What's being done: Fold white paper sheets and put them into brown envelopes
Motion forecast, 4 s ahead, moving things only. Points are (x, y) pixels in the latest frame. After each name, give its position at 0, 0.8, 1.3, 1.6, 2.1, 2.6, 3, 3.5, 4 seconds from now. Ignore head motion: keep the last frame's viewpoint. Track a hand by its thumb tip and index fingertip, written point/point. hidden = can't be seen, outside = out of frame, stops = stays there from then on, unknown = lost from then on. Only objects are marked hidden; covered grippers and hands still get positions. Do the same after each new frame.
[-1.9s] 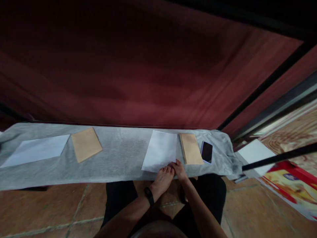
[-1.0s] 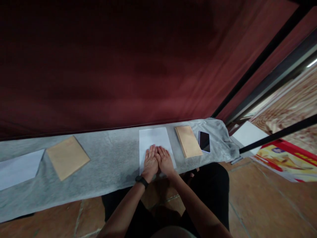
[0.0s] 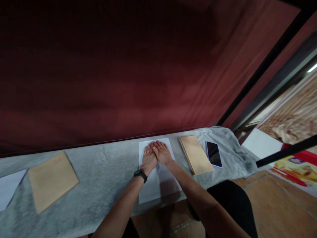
left hand: (156, 153)/(157, 145) (147, 165)/(144, 155) (151, 190)/(147, 175) (142, 195)/(140, 180) (165, 194)/(167, 178) (155, 197)/(152, 181) (157, 181)/(156, 168) (152, 177)/(149, 165) (155, 160)/(155, 151)
right hand: (155, 149)/(153, 144) (163, 159)/(165, 150) (170, 182)/(171, 169) (176, 184)/(178, 172) (168, 185)/(168, 173) (172, 189)/(173, 175) (167, 178)/(167, 167) (168, 175)/(170, 163) (158, 158)/(157, 151)

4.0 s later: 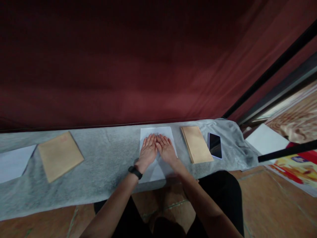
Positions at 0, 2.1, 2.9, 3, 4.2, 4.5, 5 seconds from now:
white paper sheet: (158, 152) (153, 166) (152, 155) stops
right hand: (158, 145)/(158, 138) (182, 178)/(177, 166) (172, 161)/(171, 160) (173, 160)/(172, 157) (159, 154)/(161, 146) (164, 151)/(167, 143) (154, 151)/(157, 143)

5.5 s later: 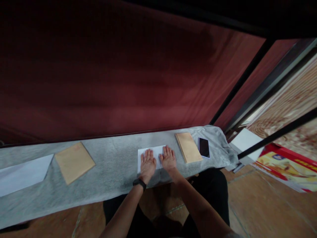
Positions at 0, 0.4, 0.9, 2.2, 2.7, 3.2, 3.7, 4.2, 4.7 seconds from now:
left hand: (153, 160)/(152, 152) (157, 157)/(156, 149) (153, 160)/(152, 152) (157, 176)/(159, 165) (157, 176)/(157, 164) (151, 181)/(147, 165) (155, 176)/(151, 161) (158, 164)/(156, 153) (150, 159)/(146, 151)
right hand: (162, 155)/(164, 148) (162, 156)/(164, 148) (162, 155)/(164, 148) (158, 155)/(158, 148) (162, 163)/(164, 154) stops

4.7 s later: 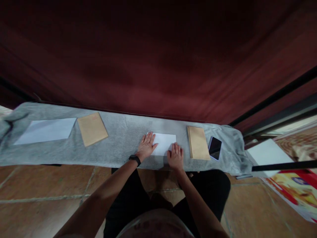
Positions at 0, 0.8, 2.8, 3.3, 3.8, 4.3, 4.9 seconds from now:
white paper sheet: (161, 145) (161, 144) (162, 145) (167, 135) (163, 141) (161, 146) (160, 146)
left hand: (157, 144)/(154, 135) (156, 144)/(156, 136) (151, 149)/(150, 145) (154, 144)/(153, 140) unknown
right hand: (169, 151)/(172, 144) (165, 145)/(168, 138) (158, 160)/(160, 150) (172, 142)/(168, 138) (181, 154)/(181, 148) (161, 154)/(163, 146) (169, 154)/(172, 146)

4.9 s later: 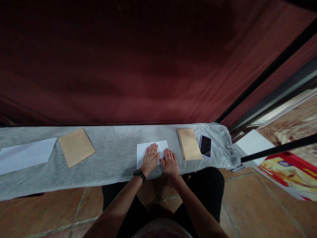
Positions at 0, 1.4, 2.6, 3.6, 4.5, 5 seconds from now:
left hand: (158, 154)/(157, 146) (158, 155)/(157, 147) (153, 166)/(152, 155) (157, 176)/(158, 165) (155, 155)/(155, 147) (158, 153)/(160, 145)
right hand: (162, 160)/(165, 151) (163, 149)/(165, 142) (157, 160)/(158, 151) (157, 160)/(156, 153) (160, 152)/(162, 144) (163, 153)/(163, 146)

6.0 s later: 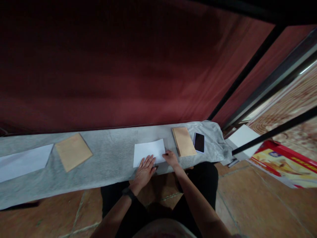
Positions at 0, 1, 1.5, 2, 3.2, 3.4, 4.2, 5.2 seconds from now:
left hand: (154, 168)/(155, 159) (155, 166)/(159, 159) (148, 166)/(153, 160) (141, 168)/(150, 161) (144, 155)/(144, 153) (144, 155)/(141, 149) stops
right hand: (163, 155)/(163, 155) (165, 158)/(167, 161) (168, 157)/(168, 151) (168, 166)/(161, 158) (164, 152)/(162, 150) (163, 151)/(162, 148) (152, 155)/(152, 147) (162, 153)/(163, 146)

